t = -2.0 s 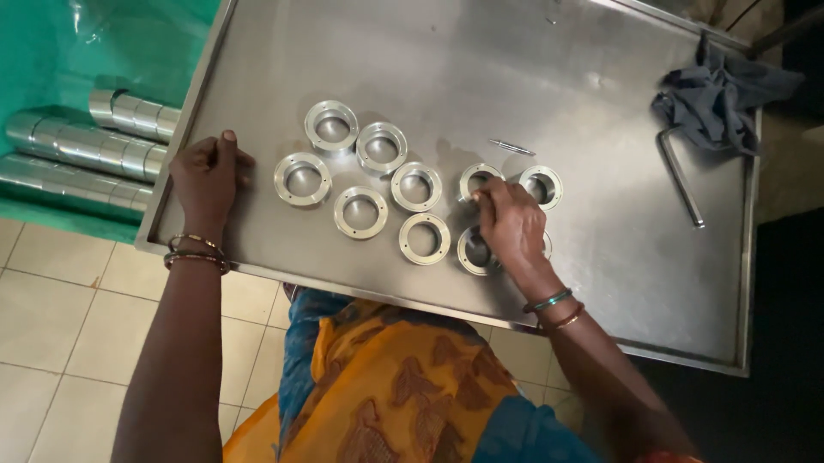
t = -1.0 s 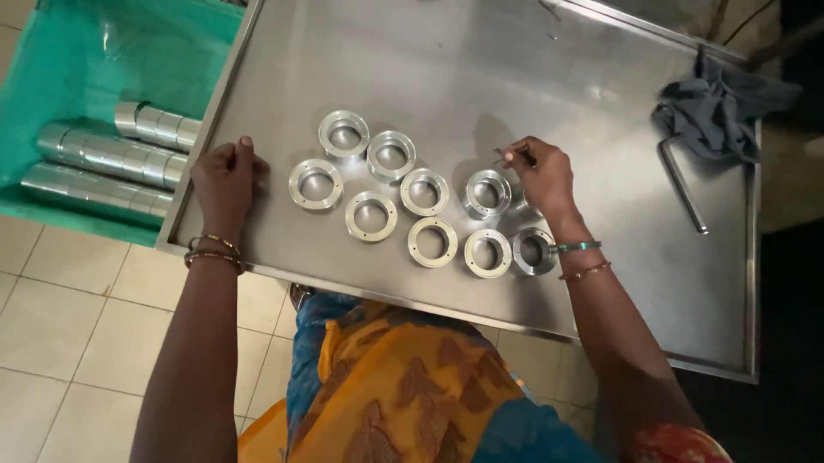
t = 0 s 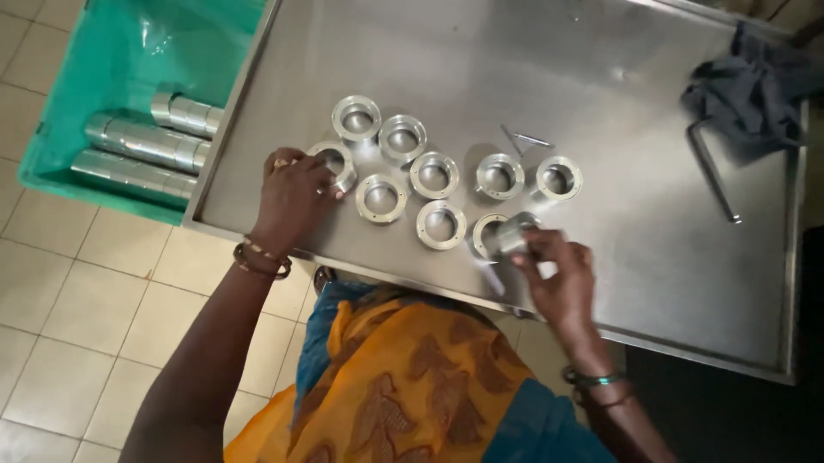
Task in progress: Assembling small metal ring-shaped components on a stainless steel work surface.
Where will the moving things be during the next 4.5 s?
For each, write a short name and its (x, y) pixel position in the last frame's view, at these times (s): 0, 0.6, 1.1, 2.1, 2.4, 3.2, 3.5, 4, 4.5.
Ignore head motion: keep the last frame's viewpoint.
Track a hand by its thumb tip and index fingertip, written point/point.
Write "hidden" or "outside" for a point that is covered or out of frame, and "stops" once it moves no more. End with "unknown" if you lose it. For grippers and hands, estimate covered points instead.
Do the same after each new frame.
silver metal ring: (357, 118) (357, 118) (357, 118) (357, 118) (357, 118) (357, 118) (357, 118) (379, 123) (414, 131)
silver metal ring: (331, 167) (385, 186) (305, 145) hidden hidden hidden hidden hidden hidden
silver metal ring: (381, 198) (398, 193) (344, 151) hidden hidden hidden hidden hidden hidden
silver metal ring: (440, 225) (440, 225) (440, 225) (440, 225) (440, 225) (440, 225) (440, 225) (488, 221) (534, 162)
silver metal ring: (500, 176) (500, 176) (500, 176) (500, 176) (500, 176) (500, 176) (500, 176) (500, 176) (524, 175)
silver metal ring: (491, 235) (504, 229) (584, 250) (280, 92) (200, 108) hidden hidden hidden hidden
silver metal ring: (518, 234) (501, 222) (601, 245) (252, 61) (203, 70) (241, 97) stops
left hand: (336, 193)/(327, 185) (390, 219)/(396, 202) (318, 158)/(312, 141) (214, 101)/(233, 119) (201, 104)/(192, 105) (192, 135)/(180, 123) (174, 113)/(169, 114) (382, 164)/(381, 150) (411, 169)/(420, 157)
right hand: (516, 255)/(529, 236) (476, 257)/(469, 237) (583, 252)/(600, 232) (259, 99)/(260, 76) (223, 104)/(207, 73) (273, 152)/(261, 142) (471, 209)/(473, 183) (477, 259)/(488, 223) (517, 201)/(521, 182)

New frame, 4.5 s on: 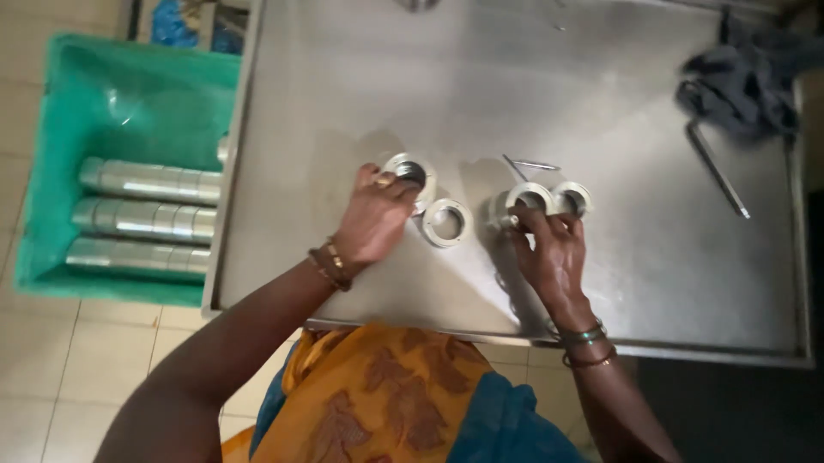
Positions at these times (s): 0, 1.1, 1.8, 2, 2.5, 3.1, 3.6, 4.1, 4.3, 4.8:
silver metal ring: (408, 175) (246, 140) hidden hidden hidden hidden hidden hidden hidden hidden
silver metal ring: (412, 190) (263, 149) hidden hidden hidden hidden hidden hidden hidden hidden
silver metal ring: (445, 223) (445, 223) (445, 223) (445, 223) (445, 223) (446, 216) (182, 100) hidden hidden hidden
silver metal ring: (529, 202) (416, 132) hidden hidden hidden hidden hidden hidden hidden hidden
silver metal ring: (520, 212) (414, 157) hidden hidden hidden hidden hidden hidden hidden hidden
silver metal ring: (570, 201) (570, 201) (570, 201) (570, 201) (570, 201) (539, 208) (429, 243) (418, 238) (416, 238) (427, 242)
left hand: (406, 205)/(414, 192) (278, 141)/(260, 142) (175, 192)/(159, 184) (157, 194)/(149, 187) (366, 211)/(375, 199) (444, 225)/(453, 198) (214, 117)/(175, 81) (190, 124)/(181, 120) (200, 99)/(185, 89) outside
right hand: (513, 229)/(516, 212) (441, 160)/(451, 133) (239, 139)/(223, 140) (226, 156)/(222, 154) (512, 175)/(512, 160) (545, 223)/(557, 214) (456, 239)/(453, 244) (407, 259)/(447, 220) (394, 262)/(441, 223) (418, 256)/(448, 225)

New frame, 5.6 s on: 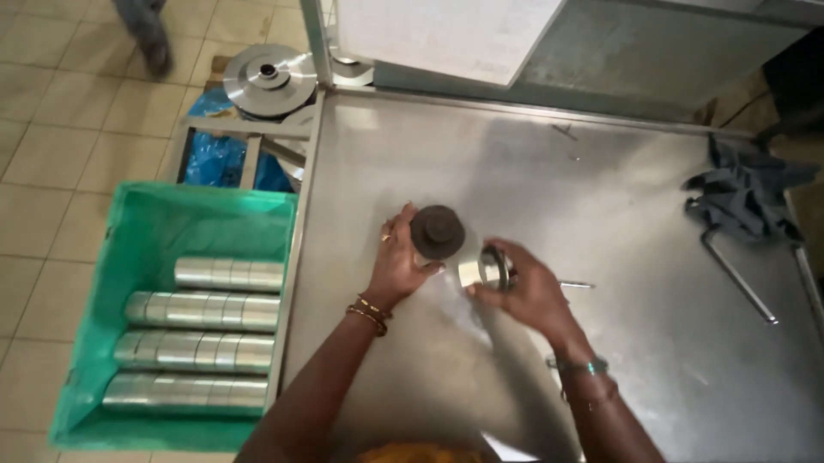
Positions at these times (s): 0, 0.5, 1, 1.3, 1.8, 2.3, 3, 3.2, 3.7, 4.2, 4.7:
silver metal ring: (485, 271) (436, 223) (433, 224) (432, 224) (429, 228) (435, 218) (436, 219) (437, 231) (438, 231) (432, 257) (423, 307)
dark round metal fixture: (438, 231) (426, 231) (422, 231) (424, 227) (423, 228) (433, 223) (434, 230) (436, 236) (438, 237) (431, 265) (422, 313)
left hand: (445, 265)/(408, 203) (448, 251)/(402, 195) (451, 253)/(402, 194) (451, 258)/(404, 193) (449, 260)/(407, 194) (420, 214)/(416, 211) (431, 215)/(414, 219) (432, 226)/(417, 231) (436, 228)/(422, 233) (432, 250)/(418, 250) (418, 294)/(410, 285)
right hand: (469, 292)/(489, 240) (444, 239)/(435, 195) (441, 245)/(433, 196) (437, 245)/(427, 206) (424, 246)/(422, 211) (444, 213)/(451, 214) (439, 214)/(448, 226) (440, 227)/(447, 232) (444, 231)/(449, 239) (448, 246)/(458, 236) (431, 300)/(434, 297)

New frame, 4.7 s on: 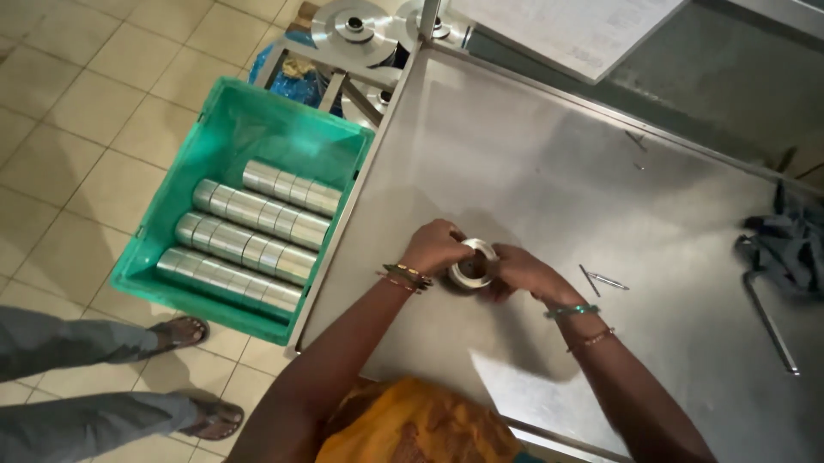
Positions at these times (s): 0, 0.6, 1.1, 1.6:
silver metal ring: (474, 264) (469, 260) (466, 268) (460, 275)
left hand: (470, 252)/(462, 243) (467, 257)/(448, 254) (462, 266)/(447, 255) (472, 306)/(459, 234)
right hand: (482, 260)/(482, 260) (469, 261)/(471, 250) (468, 270)/(473, 265) (477, 293)/(478, 277)

